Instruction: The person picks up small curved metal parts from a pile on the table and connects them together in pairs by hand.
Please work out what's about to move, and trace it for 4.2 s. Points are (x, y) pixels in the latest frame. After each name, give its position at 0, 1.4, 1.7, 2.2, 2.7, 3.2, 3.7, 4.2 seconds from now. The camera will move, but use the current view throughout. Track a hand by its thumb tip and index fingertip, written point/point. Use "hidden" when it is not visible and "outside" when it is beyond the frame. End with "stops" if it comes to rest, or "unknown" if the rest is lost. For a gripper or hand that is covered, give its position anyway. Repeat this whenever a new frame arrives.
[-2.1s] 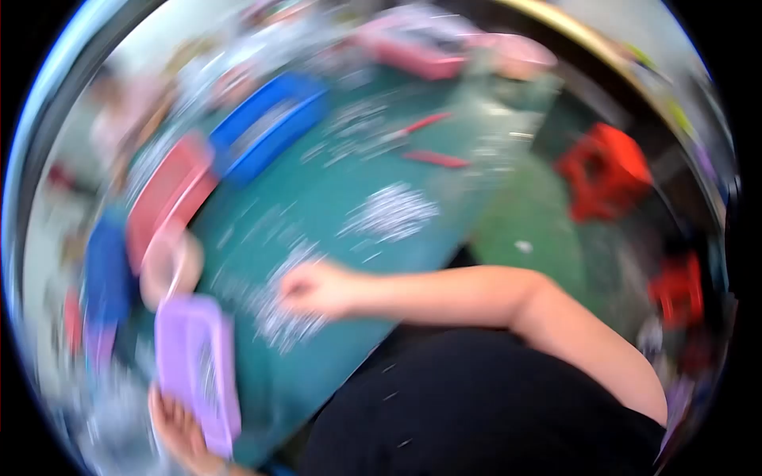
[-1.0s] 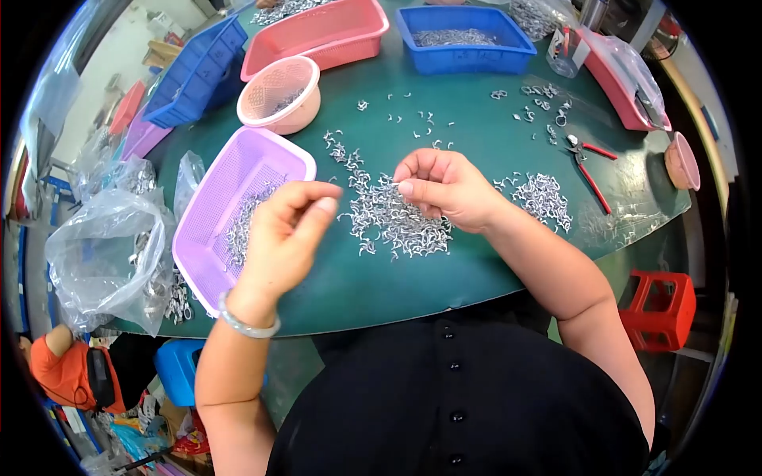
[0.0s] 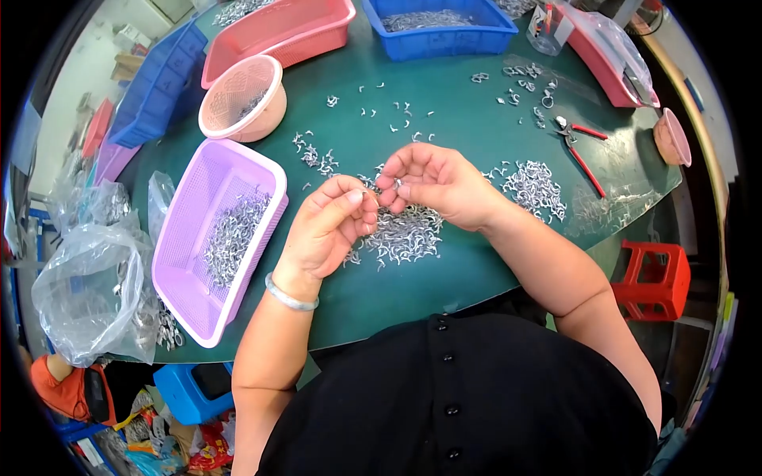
handful of small metal clasp parts: (361, 205) (369, 204) (364, 203) (355, 220) (360, 227) stops
bunch of joined metal parts: (396, 183) (385, 202) (374, 203) (382, 196) (379, 200) (403, 198) (382, 199) (380, 200)
left hand: (354, 189)/(360, 196) (365, 194)/(374, 198) (358, 193)/(365, 199) (349, 194)/(360, 195) (365, 196)/(374, 201) (365, 199)/(369, 201) stops
right hand: (403, 188)/(388, 174) (387, 207)/(375, 189) (386, 205)/(377, 200) (396, 188)/(382, 170) (392, 194)/(374, 153) (398, 178)/(384, 144) (386, 200)/(375, 195) (388, 197)/(370, 194)

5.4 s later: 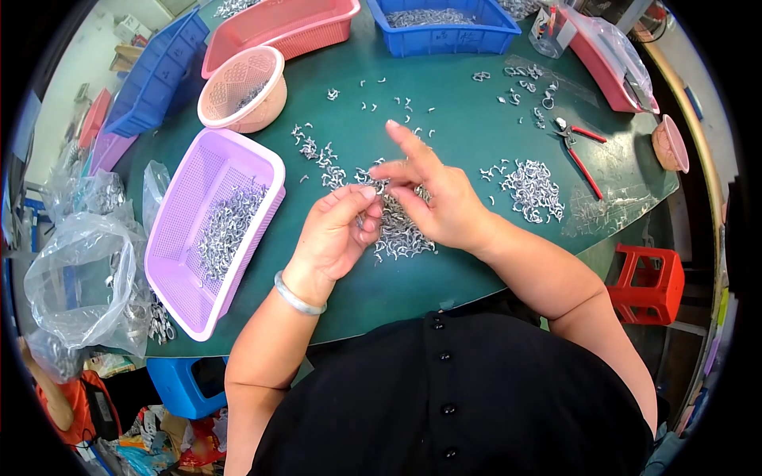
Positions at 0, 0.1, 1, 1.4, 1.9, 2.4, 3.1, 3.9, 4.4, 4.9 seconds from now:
bunch of joined metal parts: (419, 192) hidden hidden hidden hidden hidden (530, 198) hidden hidden hidden
left hand: (369, 190)/(370, 197) (367, 191)/(368, 197) (362, 193)/(370, 191) (367, 192)/(376, 198) (371, 194)/(381, 206) (379, 201)/(385, 213) (384, 210)/(387, 220) (355, 191)/(367, 202) (358, 191)/(372, 198) (359, 202)/(371, 200)
right hand: (400, 192)/(392, 130) (404, 188)/(385, 158) (412, 190)/(406, 185) (402, 191)/(402, 185) (396, 197)/(398, 190) (431, 192)/(430, 186) (527, 168)/(521, 166) (371, 190)/(364, 187) (404, 191)/(394, 184) (387, 184)/(382, 182)

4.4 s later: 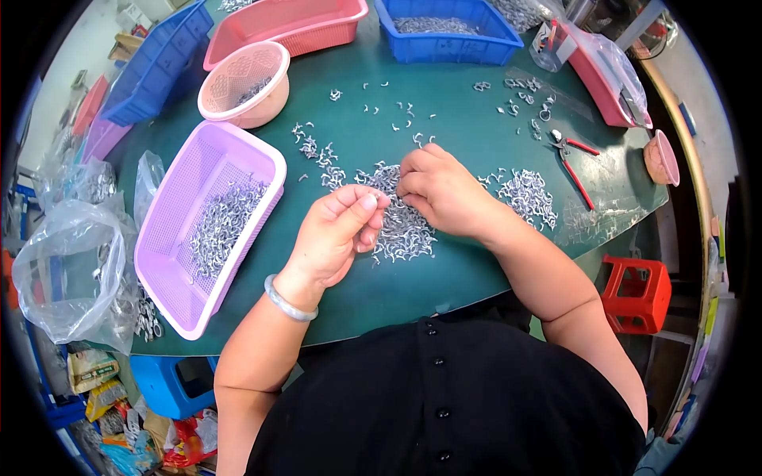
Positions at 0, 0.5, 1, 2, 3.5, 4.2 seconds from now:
handful of small metal clasp parts: (365, 219) (364, 226) (379, 213) (365, 225) hidden hidden
right hand: (413, 197)/(404, 190) (400, 190)/(395, 187) (397, 201)/(388, 195) (406, 203)/(400, 196) stops

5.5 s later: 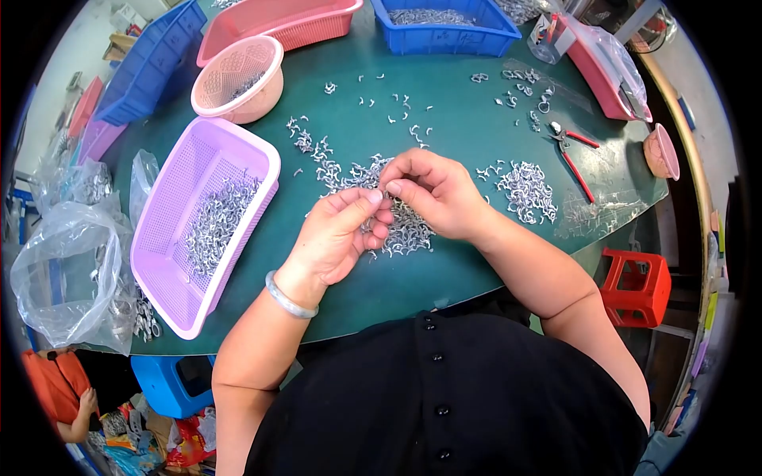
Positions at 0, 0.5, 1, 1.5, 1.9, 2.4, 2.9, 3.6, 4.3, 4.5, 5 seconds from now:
handful of small metal clasp parts: (367, 224) (362, 221) (364, 221) (364, 219) (359, 217) (360, 223) (357, 216) (366, 222) (363, 220) (361, 215) (354, 214)
bunch of joined metal parts: (388, 190) (391, 182) (386, 191) (389, 190) (389, 193) (409, 196) (422, 192) (423, 195) hidden hidden hidden
left hand: (375, 193)/(382, 202) (372, 193)/(377, 197) (370, 194)/(376, 202) (369, 191)/(374, 200) (362, 189)/(371, 197) (371, 191)/(372, 206) (361, 191)/(364, 198) (370, 187)/(386, 202) (366, 190)/(375, 196) (364, 187)/(369, 192) (357, 191)/(365, 189)
right hand: (395, 188)/(386, 183) (397, 180)/(386, 176) (393, 189)/(384, 185) (394, 190)/(380, 185) (394, 190)/(382, 149) (392, 201)/(375, 149) (401, 190)/(380, 155) (400, 192)/(388, 151) (402, 207)/(398, 199) (403, 203)/(404, 204) (403, 192)/(401, 187)

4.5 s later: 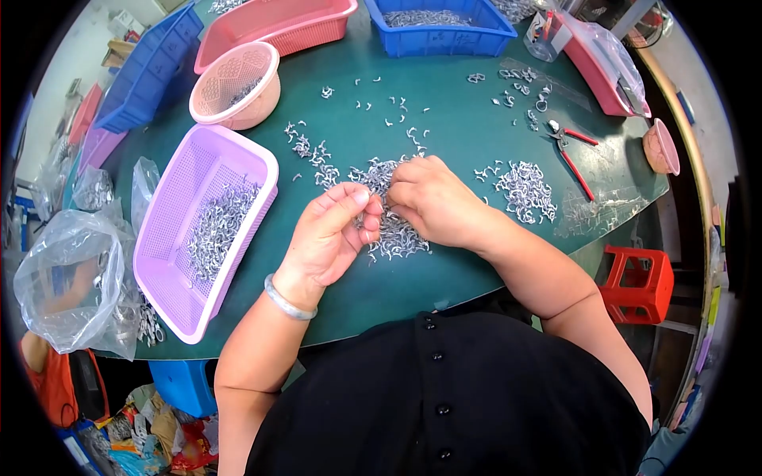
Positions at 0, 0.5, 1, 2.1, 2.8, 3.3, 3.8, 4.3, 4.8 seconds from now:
left hand: (361, 192)/(366, 196) (355, 196)/(363, 194) (372, 200)/(377, 212) (353, 199)/(356, 199) (368, 194)/(373, 206) (367, 196)/(372, 201) (367, 194)/(371, 197) stops
right hand: (400, 207)/(402, 207) (400, 196)/(398, 191) (391, 206)/(394, 198) (398, 194)/(394, 190) (393, 200)/(381, 183) (393, 192)/(385, 161) (390, 199)/(381, 192) (389, 196)/(384, 192) (397, 184)/(385, 163)

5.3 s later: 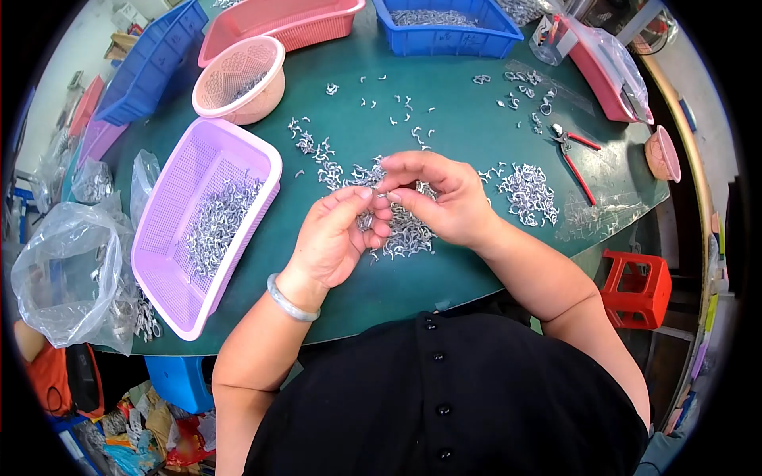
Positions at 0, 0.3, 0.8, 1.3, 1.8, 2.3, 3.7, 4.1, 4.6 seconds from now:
handful of small metal clasp parts: (364, 220) (365, 221) (358, 215) (351, 208) (343, 209) hidden (355, 217) (369, 223) (360, 218)
left hand: (365, 192)/(379, 198) (371, 195)/(377, 197) (375, 198)/(376, 196) (349, 197)/(352, 188) (344, 185)/(354, 184) (374, 196)/(378, 200) (360, 188)/(364, 193) (372, 194)/(385, 198) (363, 191)/(371, 201)
right hand: (396, 196)/(385, 164) (398, 193)/(386, 162) (401, 204)/(401, 204) (401, 204)/(392, 199) (395, 207)/(390, 198) (392, 206)/(392, 195) (395, 197)/(386, 187) (397, 188)/(387, 168) (403, 204)/(397, 200)

